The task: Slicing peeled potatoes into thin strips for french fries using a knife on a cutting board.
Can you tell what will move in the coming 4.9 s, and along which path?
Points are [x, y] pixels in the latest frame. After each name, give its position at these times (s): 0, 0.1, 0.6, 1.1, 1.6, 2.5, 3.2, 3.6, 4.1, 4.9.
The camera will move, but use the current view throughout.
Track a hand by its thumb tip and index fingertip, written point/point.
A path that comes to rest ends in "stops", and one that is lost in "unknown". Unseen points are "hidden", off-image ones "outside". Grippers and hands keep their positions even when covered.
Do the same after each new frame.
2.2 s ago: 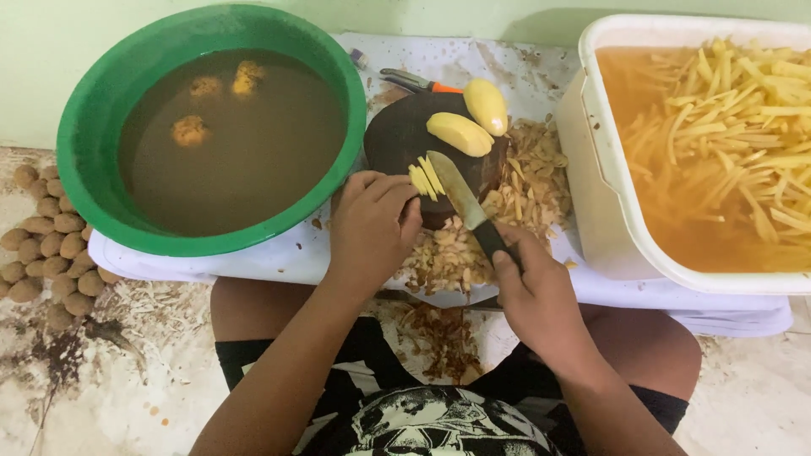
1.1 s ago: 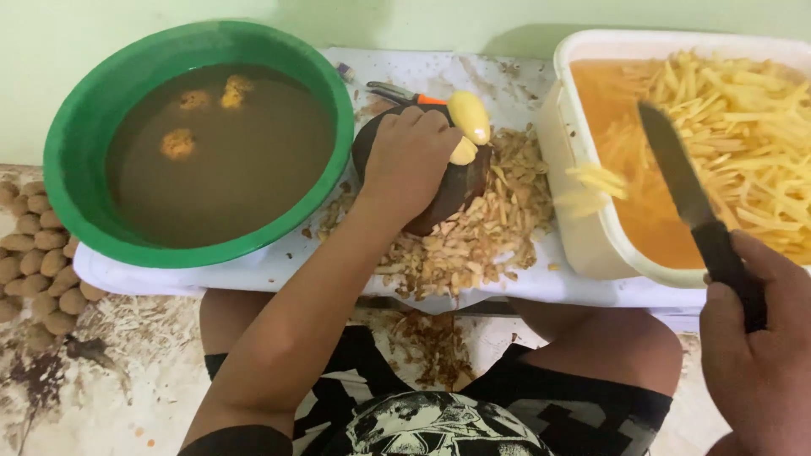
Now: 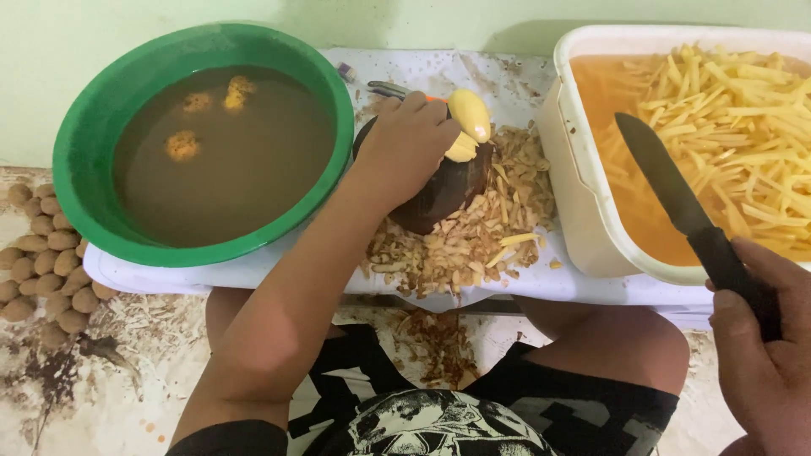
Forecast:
black-handled kitchen knife: [696, 223] [689, 224] [674, 223] [534, 227] [445, 195] [430, 202] [428, 201] [430, 204] [429, 205] [422, 197]
sliced peeled potato piece: [459, 147] [459, 146] [460, 144] [442, 133] stops
flat potato slice: hidden hidden hidden [418, 192] [401, 178] [401, 177] [403, 174] stops
left hand: [432, 143]/[440, 135] [431, 140]/[439, 135] [432, 142]/[442, 135] [402, 200]/[399, 190] [394, 191]/[399, 189] [403, 198]/[396, 176] [404, 198]/[400, 171] stops
right hand: [730, 310]/[748, 252] [723, 307]/[740, 252] [712, 309]/[731, 250] [579, 301]/[572, 251] [482, 236]/[470, 205] [460, 259]/[459, 218] [459, 274]/[456, 221] [463, 273]/[458, 222] [461, 279]/[457, 224] [457, 260]/[444, 213]

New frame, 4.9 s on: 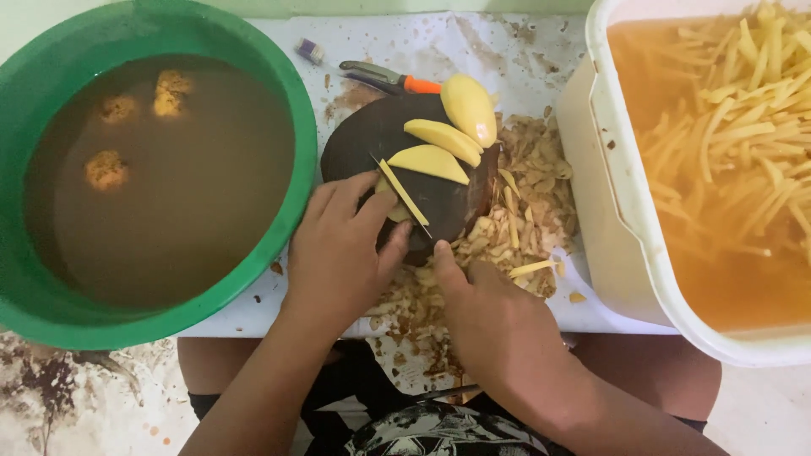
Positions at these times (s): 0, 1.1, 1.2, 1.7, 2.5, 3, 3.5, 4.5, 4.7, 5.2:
black-handled kitchen knife: [418, 220] [417, 227] [414, 221] [421, 226] [412, 226] [451, 219] [450, 230] [449, 227] [446, 234] [436, 230]
left hand: [399, 231]/[393, 195] [389, 229]/[380, 203] [390, 227]/[382, 201] [385, 229]/[376, 210] [384, 234]/[370, 224] [407, 230]/[399, 192] [403, 233]/[388, 204] [398, 234]/[389, 193] stops
right hand: [463, 301]/[447, 242] [462, 323]/[456, 255] [455, 308]/[448, 246] [459, 303]/[459, 247] [446, 291]/[446, 238] [488, 292]/[490, 240] [488, 303]/[487, 245] [487, 298]/[490, 241] [487, 304]/[485, 248] [474, 295]/[474, 242]

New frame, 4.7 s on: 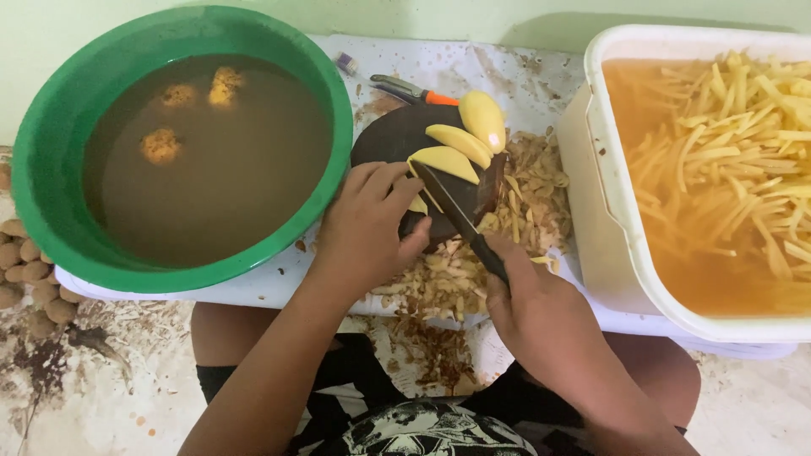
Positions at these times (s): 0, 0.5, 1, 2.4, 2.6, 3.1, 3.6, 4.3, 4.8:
black-handled kitchen knife: [464, 225] [455, 221] [455, 213] [444, 216] [442, 218] [437, 213] [429, 208] [467, 267] [446, 240]
flat potato slice: [421, 195] [421, 194] [416, 196] [411, 193] [412, 192] [413, 194] [414, 196] [418, 203] [437, 194]
left hand: [422, 220]/[420, 180] [421, 221]/[416, 186] [421, 224]/[420, 163] [415, 231]/[404, 190] [414, 233]/[404, 190] [416, 234]/[407, 171] [414, 233]/[406, 187] [411, 234]/[413, 192] [430, 248]/[425, 183]
right hand: [497, 290]/[498, 239] [486, 280]/[488, 233] [487, 280]/[488, 228] [479, 279]/[482, 228] [480, 281]/[481, 228] [475, 288]/[466, 225] [461, 273]/[460, 219] [518, 338]/[493, 281] [487, 303]/[471, 252]

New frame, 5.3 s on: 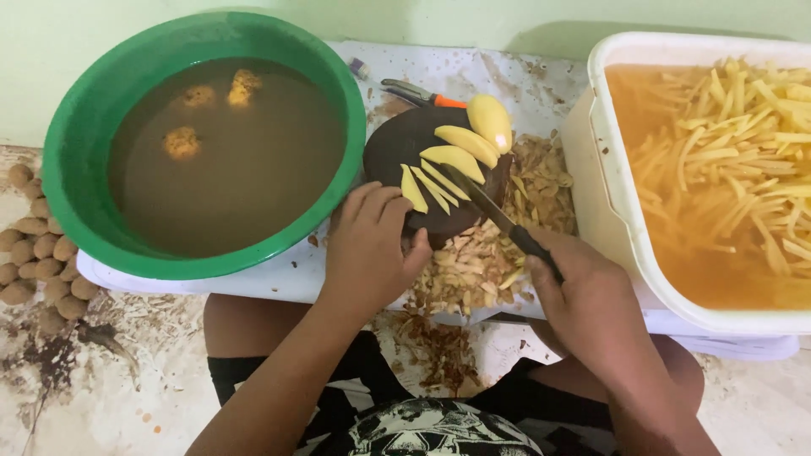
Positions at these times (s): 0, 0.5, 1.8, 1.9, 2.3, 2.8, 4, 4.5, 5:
black-handled kitchen knife: [499, 219] [484, 224] [708, 270] [753, 275] [743, 287] [766, 290] [542, 252] [471, 227] [456, 222]
flat potato slice: [430, 187] [430, 187] [683, 155] [732, 174] hidden hidden hidden hidden hidden
flat potato slice: [455, 160] [455, 160] [455, 160] [455, 160] [455, 160] [472, 167] [442, 176] [425, 199] [427, 196]
left hand: [420, 234]/[408, 207] [422, 214]/[419, 198] [569, 209]/[631, 188] [631, 214]/[703, 196] [660, 258]/[723, 214] [464, 149]/[487, 122] [431, 202]/[430, 159] [427, 222]/[423, 197] [436, 221]/[423, 197]
right hand: [536, 270]/[531, 231] [517, 260]/[506, 237] [732, 376]/[740, 305] [776, 373]/[798, 312] [764, 372]/[788, 319] [772, 379]/outside [570, 324]/[578, 274] [495, 297]/[500, 246] [482, 302]/[485, 247]

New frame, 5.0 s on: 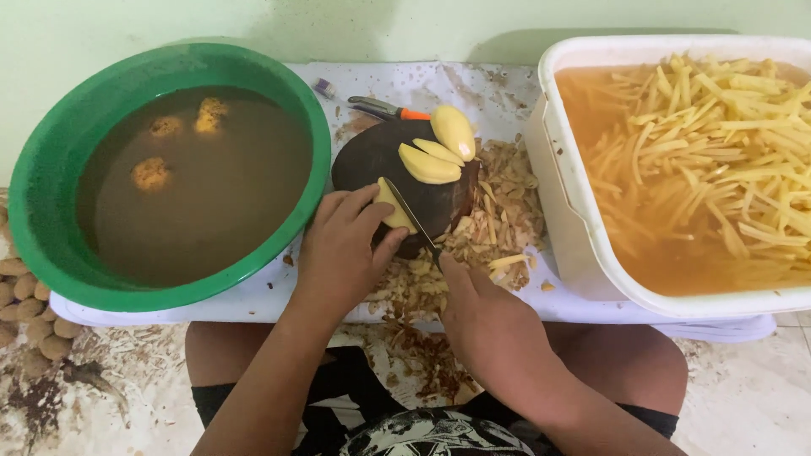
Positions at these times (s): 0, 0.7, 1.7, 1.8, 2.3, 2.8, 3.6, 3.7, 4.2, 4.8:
black-handled kitchen knife: [421, 232] [417, 224] [415, 224] [413, 225] [408, 216] [411, 219] [401, 209] [404, 210] [400, 220] [397, 216]
left hand: [401, 233]/[387, 210] [401, 234]/[382, 182] [400, 237]/[390, 187] [401, 238]/[391, 186] [399, 236]/[386, 194] [396, 232]/[383, 203] [383, 230]/[380, 207] [384, 228]/[380, 205] [385, 231]/[378, 207] [389, 233]/[379, 214]
right hand: [452, 309]/[451, 254] [446, 310]/[442, 250] [445, 308]/[437, 248] [446, 305]/[435, 250] [443, 294]/[437, 242] [446, 305]/[443, 249] [432, 285]/[432, 235] [432, 297]/[432, 240] [435, 299]/[428, 248] [429, 282]/[421, 235]

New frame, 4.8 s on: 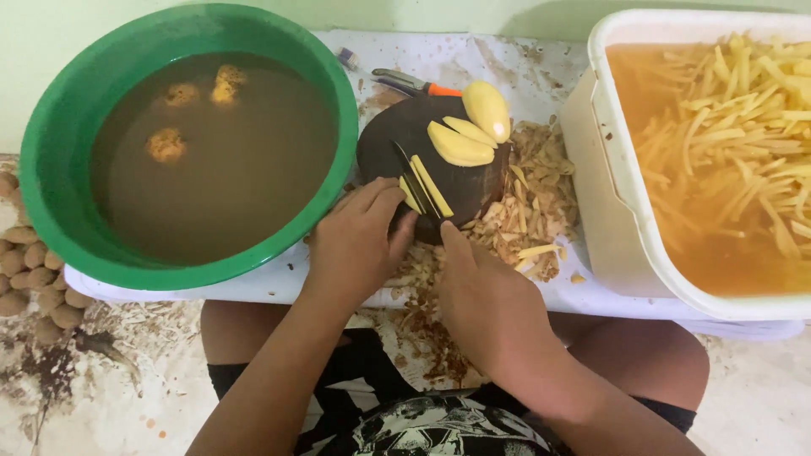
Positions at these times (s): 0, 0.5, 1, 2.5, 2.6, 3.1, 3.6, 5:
black-handled kitchen knife: [423, 196] [421, 206] [411, 190] [453, 209] [453, 208] [450, 192] [439, 213] [464, 226]
left hand: [414, 214]/[405, 194] [404, 217]/[401, 192] [412, 212]/[403, 195] [433, 224]/[424, 152] [434, 226]/[424, 149] [431, 224]/[401, 148] [427, 231]/[423, 175] [417, 211]/[405, 197]
right hand: [455, 267]/[447, 217] [453, 288]/[452, 236] [452, 267]/[439, 210] [482, 277]/[481, 226] [483, 280]/[483, 224] [474, 256]/[481, 208] [480, 280]/[456, 226] [496, 261]/[483, 246]

